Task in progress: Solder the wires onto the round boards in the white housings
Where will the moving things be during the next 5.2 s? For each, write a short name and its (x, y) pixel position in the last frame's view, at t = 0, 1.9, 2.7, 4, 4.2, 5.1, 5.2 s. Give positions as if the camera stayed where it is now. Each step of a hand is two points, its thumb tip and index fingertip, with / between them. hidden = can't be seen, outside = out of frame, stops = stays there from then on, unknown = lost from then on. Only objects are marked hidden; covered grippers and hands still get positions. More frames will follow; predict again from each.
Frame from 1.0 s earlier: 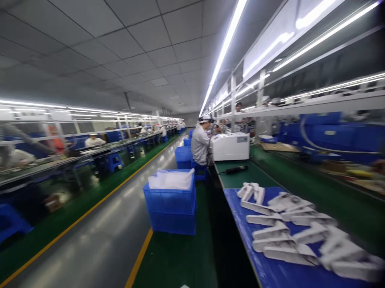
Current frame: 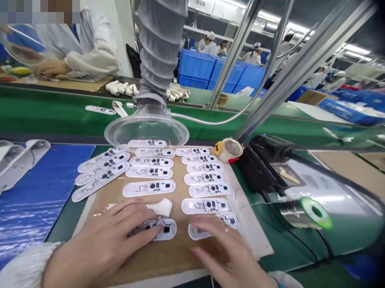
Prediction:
black soldering iron: (285, 152) (301, 212) (182, 232) (203, 241) (203, 241) (247, 187) (248, 186)
white oval plate with circuit board: (155, 230) (150, 237) (147, 233) (150, 237) (150, 237) (157, 231) (156, 232)
left hand: (138, 229)/(161, 227) (162, 234)/(161, 240) (159, 235)/(159, 241) (161, 231)/(160, 240) (162, 231)/(160, 238) (160, 229)/(164, 227) (160, 229)/(164, 228)
right hand: (199, 243)/(193, 223) (318, 223)/(303, 200) (171, 242)/(183, 208) (215, 229)/(207, 231) (213, 230)/(206, 230) unknown

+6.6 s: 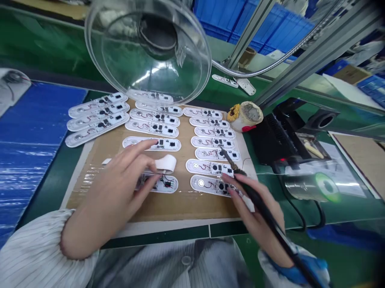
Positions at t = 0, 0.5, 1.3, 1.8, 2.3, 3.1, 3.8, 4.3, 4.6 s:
black soldering iron: (250, 190) (190, 193) (195, 186) (168, 207) (207, 190) (233, 190) (217, 199) (217, 198) (216, 202)
white oval plate with circuit board: (153, 183) outside stops
white plastic housing with wires: (153, 163) outside stops
white oval plate with circuit board: (215, 186) (177, 197) (159, 205) (159, 205) (156, 201) (148, 189) stops
white plastic housing with wires: hidden outside (157, 195) (132, 207) (139, 188) (146, 169) (148, 168) stops
left hand: (158, 174)/(155, 177) outside (122, 186)/(141, 180) (106, 176)/(113, 179) (153, 173)/(165, 174) (162, 181)/(164, 187) stops
right hand: (231, 189)/(232, 175) (179, 225)/(176, 189) (167, 204)/(176, 166) (139, 247)/(152, 194) (187, 201)/(195, 169) (242, 190)/(225, 183) (215, 194)/(210, 193) (213, 193)/(210, 192) (212, 196)/(207, 196)

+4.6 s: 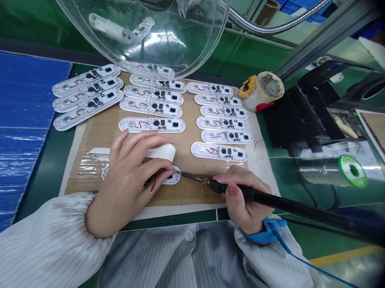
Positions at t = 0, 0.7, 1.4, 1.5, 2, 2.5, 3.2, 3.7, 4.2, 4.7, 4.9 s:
black soldering iron: (226, 188) (197, 168) (237, 163) (256, 159) (228, 188) (232, 191) (225, 190) (287, 166) (300, 140) (227, 177) (226, 178)
left hand: (168, 167)/(168, 171) (148, 183)/(168, 185) (159, 178)/(161, 184) (158, 177)/(160, 184) (160, 177)/(162, 184) (161, 176)/(163, 183) (162, 177)/(163, 186) (158, 178)/(162, 185) (159, 174)/(164, 178) (164, 171)/(167, 174) (165, 171)/(166, 176)
right hand: (221, 182)/(215, 182) (172, 190)/(180, 150) (218, 168)/(224, 147) (247, 163)/(248, 149) (226, 179)/(218, 182) (236, 181)/(223, 184) (223, 181)/(216, 184) (315, 162)/(286, 162) (312, 139)/(302, 130) (224, 170)/(215, 172) (223, 172)/(215, 173)

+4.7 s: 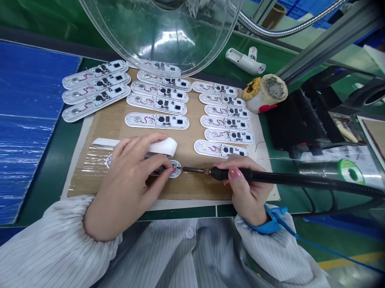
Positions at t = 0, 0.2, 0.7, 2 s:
black soldering iron: (229, 174) (228, 174) (227, 179) (214, 164)
white oval plate with circuit board: (152, 166) (152, 167) (152, 167) outside
white plastic housing with wires: (150, 146) (151, 146) (152, 146) outside
white oval plate with circuit board: (221, 150) (221, 150) (221, 150) (186, 158)
left hand: (168, 166)/(170, 169) (168, 165)/(169, 170) (169, 164)/(169, 171) outside
right hand: (226, 167)/(218, 169) (225, 168)/(217, 169) (224, 173)/(215, 174) (207, 170)/(201, 150)

